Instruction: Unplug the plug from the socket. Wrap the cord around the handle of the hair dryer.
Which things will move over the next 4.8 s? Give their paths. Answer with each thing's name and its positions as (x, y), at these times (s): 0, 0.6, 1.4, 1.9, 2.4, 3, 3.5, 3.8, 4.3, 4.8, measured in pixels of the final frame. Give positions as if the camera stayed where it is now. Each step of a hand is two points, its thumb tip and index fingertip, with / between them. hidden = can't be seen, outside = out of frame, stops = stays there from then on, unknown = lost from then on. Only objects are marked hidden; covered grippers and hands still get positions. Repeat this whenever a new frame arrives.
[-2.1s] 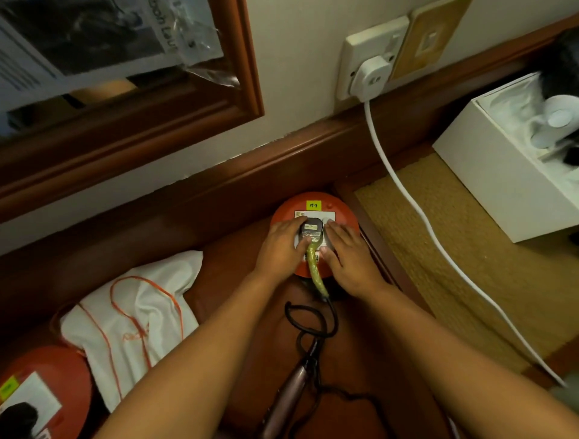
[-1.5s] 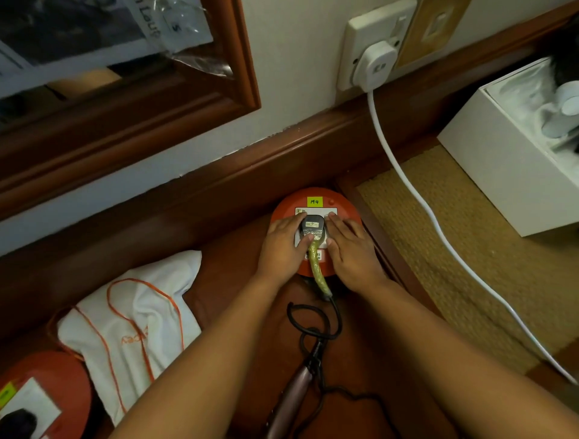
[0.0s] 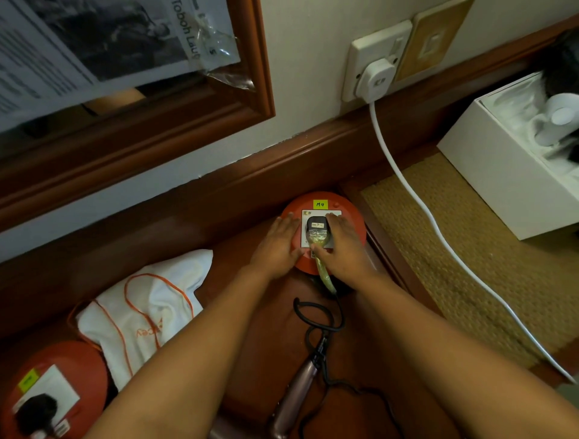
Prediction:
mauve metallic hair dryer: (288, 413) (288, 413) (288, 413) (288, 413) (274, 420) (246, 427) outside outside outside outside
black power cord with yellow-taped plug: (318, 229) (317, 229) (321, 220) (362, 265) (404, 363) (395, 403) outside outside hidden hidden
left hand: (304, 246)/(296, 211) (304, 248)/(298, 214) (304, 249)/(298, 214) (285, 300)/(282, 273) (300, 416)/(282, 393) (279, 435)/(259, 401) outside/(122, 418) outside outside outside
right hand: (309, 245)/(325, 216) (310, 241)/(319, 215) (313, 229)/(320, 206) (343, 264)/(362, 240) (381, 334)/(395, 340) (384, 363)/(399, 383) (248, 390)/(261, 356) outside unknown

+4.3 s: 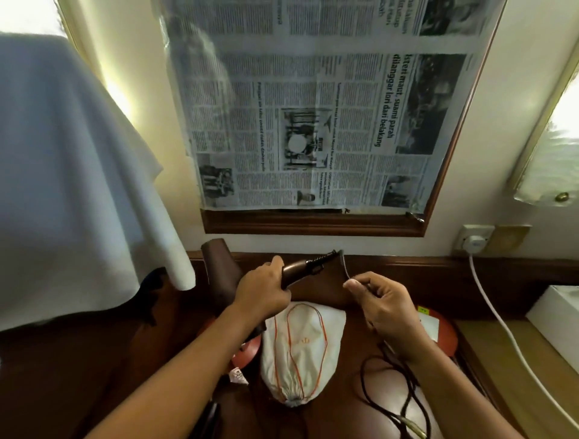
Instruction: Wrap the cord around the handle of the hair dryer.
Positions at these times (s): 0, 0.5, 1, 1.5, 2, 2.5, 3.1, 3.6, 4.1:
mauve metallic hair dryer: (242, 286) (256, 278) (274, 265) (275, 262) (273, 268) (274, 261) (286, 256) (293, 255) (283, 255)
black power cord with yellow-taped plug: (418, 431) (424, 426) (455, 423) (469, 426) (455, 410) (436, 386) (438, 385) (446, 394) (462, 408)
left hand: (290, 287)/(283, 269) (327, 268)/(299, 269) (353, 266)/(320, 269) (352, 276)/(324, 265) (356, 275)/(324, 274) (354, 261)/(322, 262) (365, 255)/(330, 258) (372, 259)/(342, 260) (369, 280)/(340, 262)
right hand: (347, 286)/(343, 286) (369, 278)/(354, 282) (371, 280)/(359, 286) (380, 264)/(378, 265) (381, 253)/(381, 256) (388, 261)/(376, 248) (390, 269)/(380, 284) (389, 270)/(391, 283) (389, 263)/(387, 263)

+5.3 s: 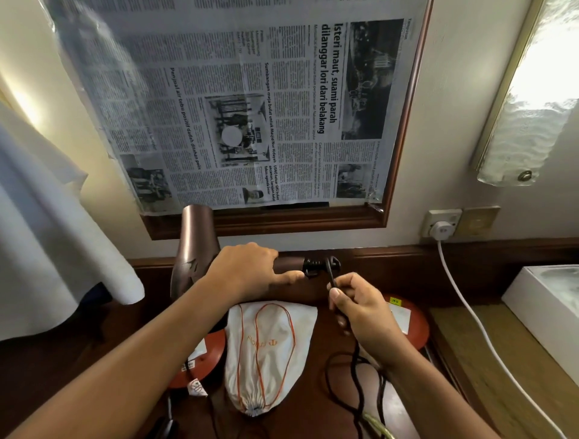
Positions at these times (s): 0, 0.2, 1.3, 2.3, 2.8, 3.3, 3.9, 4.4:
black power cord with yellow-taped plug: (385, 433) (387, 434) outside outside outside outside outside outside
left hand: (304, 275)/(271, 266) (304, 273)/(270, 267) (302, 284)/(276, 271) (302, 290)/(269, 283) (303, 282)/(269, 271) (309, 280)/(276, 272) (310, 278)/(281, 274) (309, 297)/(282, 275)
right hand: (331, 289)/(326, 289) (330, 287)/(322, 306) (335, 279)/(329, 279) (320, 262)/(318, 268) (322, 289)/(320, 293) (331, 299)/(322, 309) (328, 287)/(324, 302) (337, 281)/(327, 281)

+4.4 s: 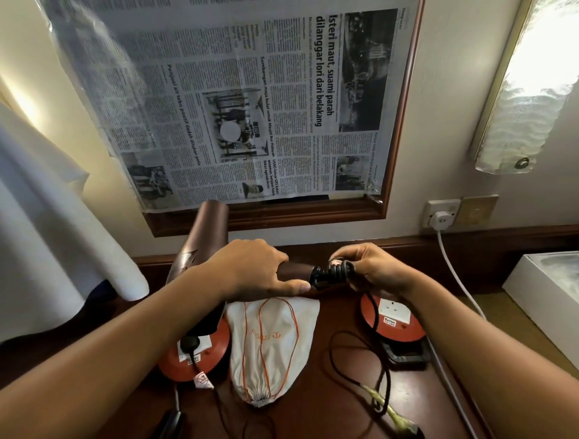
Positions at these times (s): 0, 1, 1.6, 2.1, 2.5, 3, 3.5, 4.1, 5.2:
mauve metallic hair dryer: (215, 266) (214, 275) (216, 274) (220, 274) (217, 275) (212, 275) (210, 282) (216, 284) (214, 277)
black power cord with yellow-taped plug: (408, 429) (410, 426) (393, 429) (389, 432) (387, 433) (397, 428) (404, 423) (402, 427) (400, 434)
left hand: (310, 286)/(284, 266) (307, 282)/(271, 275) (308, 274)/(274, 268) (314, 276)/(279, 273) (310, 277)/(277, 274) (310, 292)/(278, 279) (307, 299)/(274, 285) (310, 290)/(272, 286) (311, 270)/(273, 269)
right hand: (338, 271)/(328, 270) (333, 270)/(317, 260) (321, 292)/(309, 311) (325, 293)/(318, 316) (318, 285)/(323, 307) (333, 280)/(328, 283) (323, 261)/(322, 262) (324, 263)/(317, 266) (321, 298)/(315, 316)

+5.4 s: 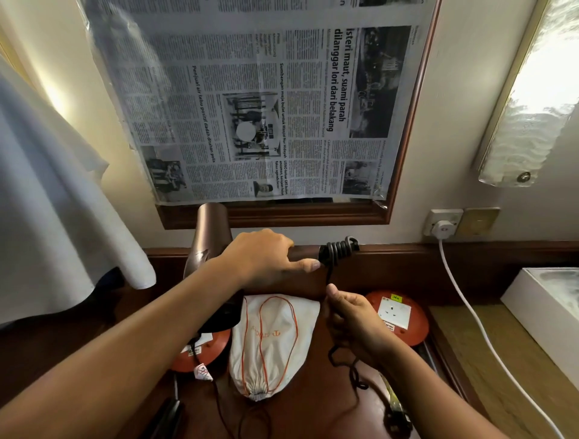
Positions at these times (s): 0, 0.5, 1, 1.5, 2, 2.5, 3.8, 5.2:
mauve metallic hair dryer: (227, 264) (225, 263) (222, 264) (224, 275) (226, 280) (233, 283) (202, 316) (231, 323)
black power cord with yellow-taped plug: (397, 420) (399, 419) (402, 412) (415, 397) (413, 402) hidden (410, 420) hidden
left hand: (320, 262)/(284, 265) (321, 266)/(287, 267) (317, 287)/(284, 274) (314, 293)/(278, 284) (312, 278)/(278, 278) (319, 272)/(283, 278) (274, 354)/(272, 329) (228, 307)/(212, 276)
right hand: (327, 286)/(330, 315) (324, 273)/(328, 295) (327, 263)/(324, 263) (323, 262)/(324, 265) (331, 281)/(317, 278) (323, 294)/(318, 310) (310, 328)/(310, 334) (302, 350)/(309, 324)

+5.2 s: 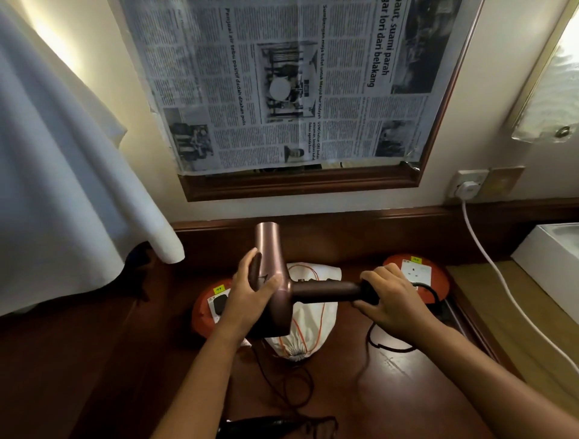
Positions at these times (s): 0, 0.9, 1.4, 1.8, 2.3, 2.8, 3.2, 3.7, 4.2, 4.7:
mauve metallic hair dryer: (284, 290) (274, 280) (273, 276) (269, 269) (268, 273) (274, 271) (270, 266) stops
black power cord with yellow-taped plug: hidden (452, 335) (446, 333) (445, 332) (449, 335) (452, 337) (451, 336) (434, 340) (448, 333) (443, 326)
left hand: (283, 274)/(259, 244) (273, 275)/(247, 242) (272, 273)/(244, 240) (268, 265)/(238, 233) (264, 262)/(236, 233) (274, 260)/(245, 230) (269, 254)/(242, 226) (265, 257)/(242, 220) (270, 259)/(244, 215) (263, 257)/(239, 221)
right hand: (355, 310)/(360, 286) (345, 284)/(343, 244) (348, 287)/(342, 291) (345, 292)/(333, 297) (347, 293)/(340, 306) (349, 289)/(345, 305) (348, 278)/(348, 301) (365, 283)/(357, 278) (355, 257)/(353, 257) (353, 250)/(345, 261)

